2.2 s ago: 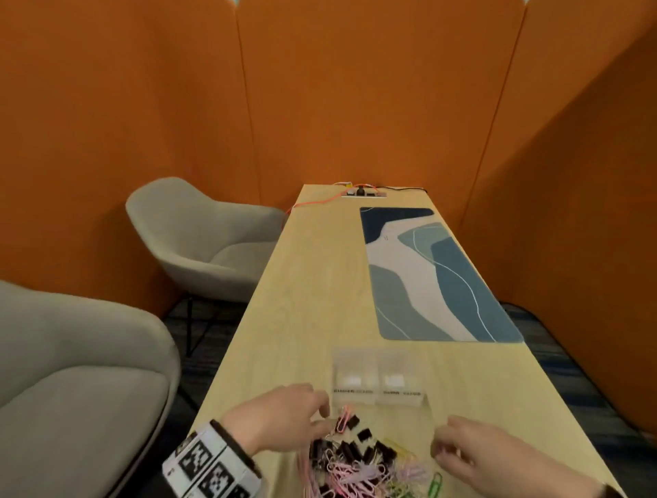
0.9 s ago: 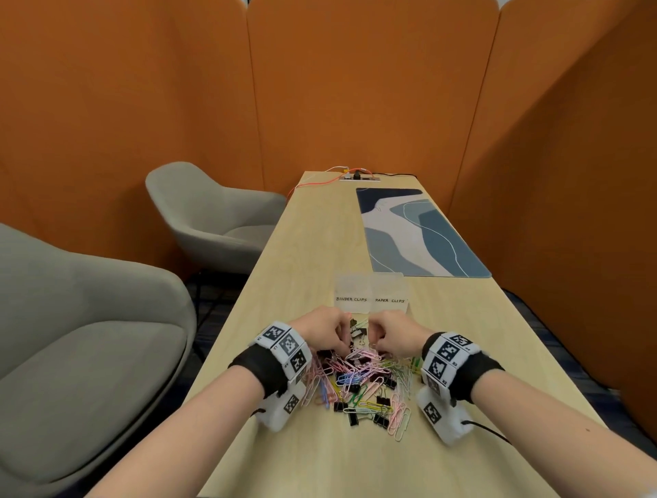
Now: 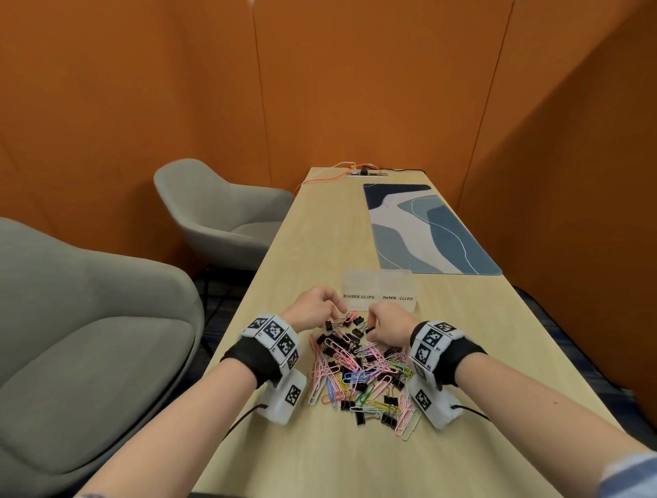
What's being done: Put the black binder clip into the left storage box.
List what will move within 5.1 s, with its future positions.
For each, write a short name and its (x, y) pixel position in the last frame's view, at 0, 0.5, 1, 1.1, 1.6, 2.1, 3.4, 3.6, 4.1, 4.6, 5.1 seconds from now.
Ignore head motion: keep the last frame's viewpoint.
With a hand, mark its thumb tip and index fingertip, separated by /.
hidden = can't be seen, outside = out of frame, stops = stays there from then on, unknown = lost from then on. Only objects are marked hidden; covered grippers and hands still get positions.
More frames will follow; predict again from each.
black binder clip: hidden hidden hidden hidden hidden hidden (397, 319) (394, 319) (383, 301) (373, 270) hidden
black binder clip: hidden hidden hidden hidden hidden hidden (330, 329) (335, 335) (344, 303) (353, 274) hidden
left hand: (323, 305)/(343, 311) (335, 321)/(332, 325) (330, 348)/(334, 336) (330, 345)/(332, 335) (321, 334)/(322, 329) (314, 336)/(329, 338) (335, 336)/(333, 325) (341, 344)/(338, 329) (340, 280)/(344, 292) (350, 264)/(361, 270) (346, 276)/(347, 279)
right hand: (369, 335)/(372, 327) (378, 311)/(375, 326) (375, 339)/(374, 338) (375, 337)/(375, 340) (374, 316)/(377, 326) (360, 324)/(353, 318) (375, 305)/(374, 313) (373, 301)/(374, 311) (378, 285)/(371, 296) (365, 255)/(364, 261) (368, 290)/(360, 295)

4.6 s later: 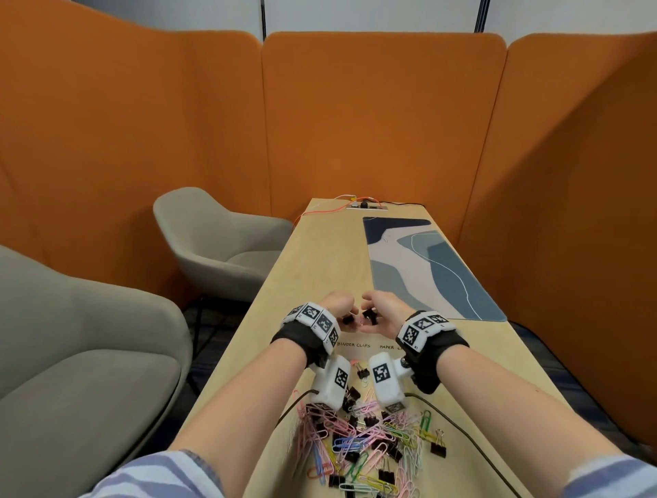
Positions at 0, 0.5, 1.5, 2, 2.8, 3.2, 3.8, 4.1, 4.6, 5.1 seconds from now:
black binder clip: hidden hidden (329, 378) (335, 365) (348, 326) hidden hidden hidden hidden hidden
black binder clip: hidden hidden hidden hidden hidden hidden (339, 401) (339, 401) (333, 395) (352, 376)
left hand: (346, 308)/(357, 315) (341, 323)/(342, 325) (320, 371)/(322, 366) (325, 365)/(326, 363) (352, 315)/(348, 314) (323, 365)/(331, 366) (317, 390)/(324, 379) (317, 397)/(322, 389) (299, 377)/(313, 383) (322, 377)/(321, 373)
right hand: (362, 299)/(360, 306) (363, 339)/(355, 344) (353, 376)/(358, 384) (350, 392)/(363, 392) (365, 320)/(362, 320) (352, 356)/(339, 357) (348, 377)/(337, 379) (343, 381)/(340, 382) (337, 400)/(334, 390) (354, 382)/(347, 382)

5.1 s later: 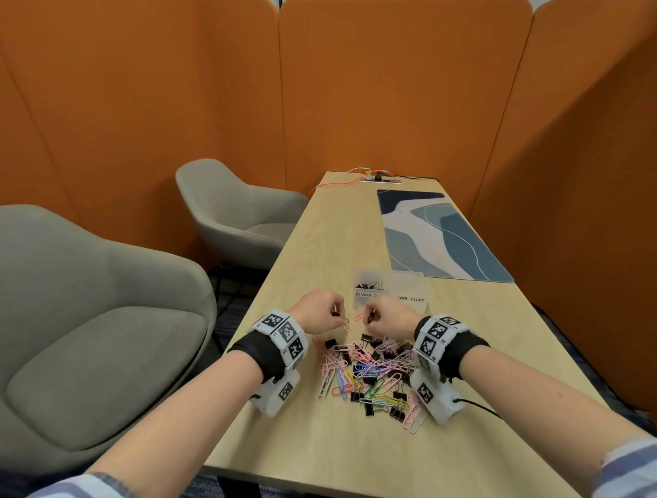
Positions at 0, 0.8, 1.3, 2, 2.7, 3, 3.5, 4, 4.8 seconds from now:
black binder clip: (371, 317) hidden hidden (380, 275) hidden hidden hidden hidden hidden
left hand: (343, 318)/(342, 317) (367, 338)/(366, 330) (359, 322)/(357, 318) (365, 275)/(373, 278) (342, 319)/(342, 313) (338, 330)/(344, 326) (362, 316)/(374, 323) (386, 352)/(381, 340) (384, 332)/(375, 327)
right hand: (371, 324)/(366, 324) (389, 321)/(387, 331) (378, 320)/(378, 328) (386, 271)/(378, 271) (427, 316)/(411, 324) (401, 346)/(394, 344) (433, 325)/(407, 327) (410, 337)/(412, 337) (414, 319)/(415, 314)

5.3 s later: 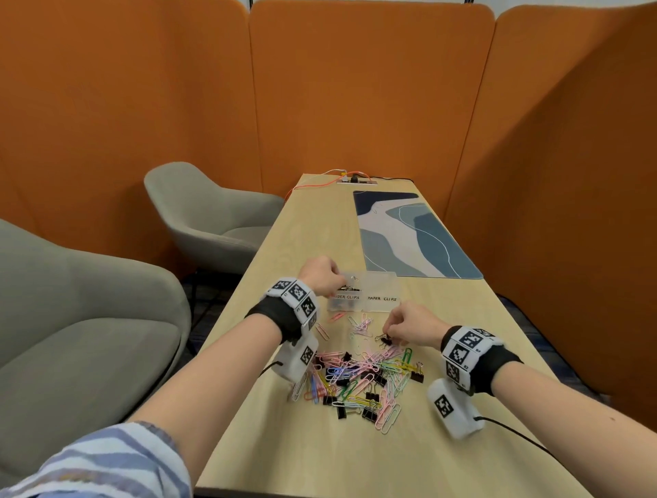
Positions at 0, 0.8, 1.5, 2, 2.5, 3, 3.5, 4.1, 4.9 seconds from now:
black binder clip: (386, 340) (367, 295) hidden hidden hidden hidden hidden hidden hidden
black binder clip: hidden hidden hidden hidden hidden hidden (381, 351) (372, 317) (362, 280)
black binder clip: hidden hidden hidden hidden hidden hidden (326, 342) (325, 340) (325, 322)
left hand: (342, 278)/(341, 283) (332, 265)/(336, 267) (304, 346)/(318, 334) (319, 339)/(324, 340) (302, 352)/(311, 338) (316, 351)/(322, 340) (324, 350)/(322, 334) (314, 315)/(318, 327) (323, 314)/(326, 314)
right hand: (389, 329)/(387, 335) (373, 299)/(372, 297) (414, 347)/(397, 344) (409, 371)/(403, 353) (395, 348)/(396, 345) (379, 380)/(378, 367) (387, 362)/(388, 350) (373, 358)/(380, 348) (376, 282)/(360, 282)

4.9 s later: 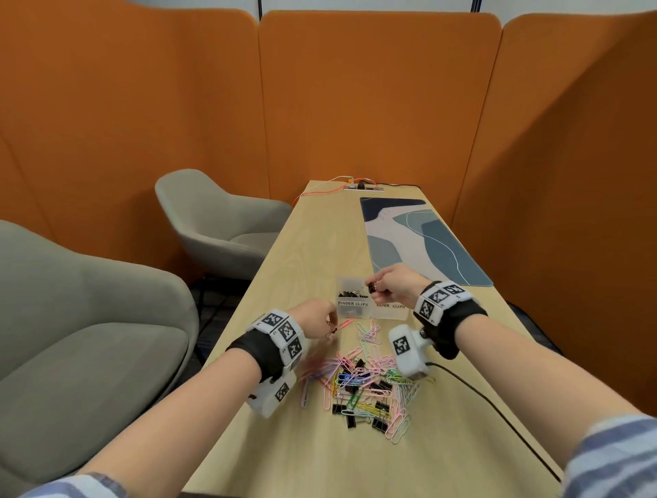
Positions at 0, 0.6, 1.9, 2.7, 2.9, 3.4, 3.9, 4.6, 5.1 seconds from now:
left hand: (332, 322)/(335, 321) (352, 279)/(352, 285) (330, 367)/(341, 363) (355, 363)/(348, 344) (350, 360)/(348, 339) (337, 331)/(341, 325) (337, 347)/(346, 359) (351, 363)/(341, 358) (350, 345)/(344, 343)
right hand: (385, 290)/(370, 290) (392, 284)/(370, 280) (374, 362)/(358, 356) (393, 344)/(374, 354) (382, 369)/(385, 366) (384, 376)/(382, 365) (373, 359)/(367, 351) (362, 362)/(364, 360) (380, 346)/(383, 346)

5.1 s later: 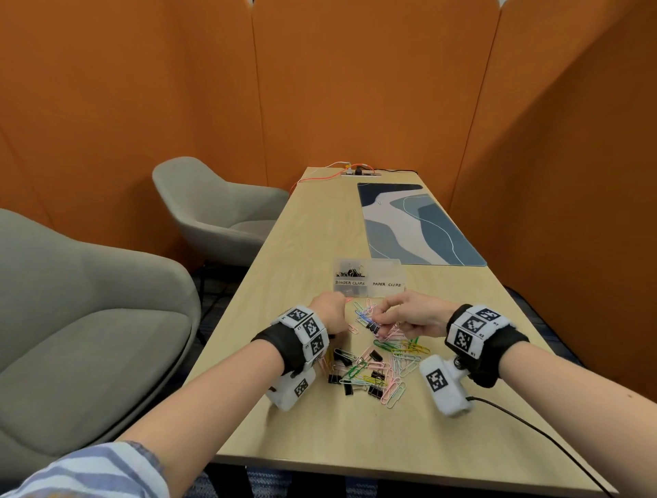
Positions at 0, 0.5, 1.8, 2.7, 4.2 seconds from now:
black binder clip: (373, 327) (370, 322) hidden hidden (375, 262)
black binder clip: hidden (347, 322) (340, 318) (346, 301) (350, 260)
left hand: (347, 321)/(342, 319) (351, 308)/(361, 310) (341, 309)/(337, 309) (342, 294)/(342, 294) (345, 255)/(337, 261)
right hand: (376, 320)/(379, 319) (379, 321)/(375, 316) (378, 313)/(372, 310) (379, 312)/(376, 315) (368, 258)/(365, 259)

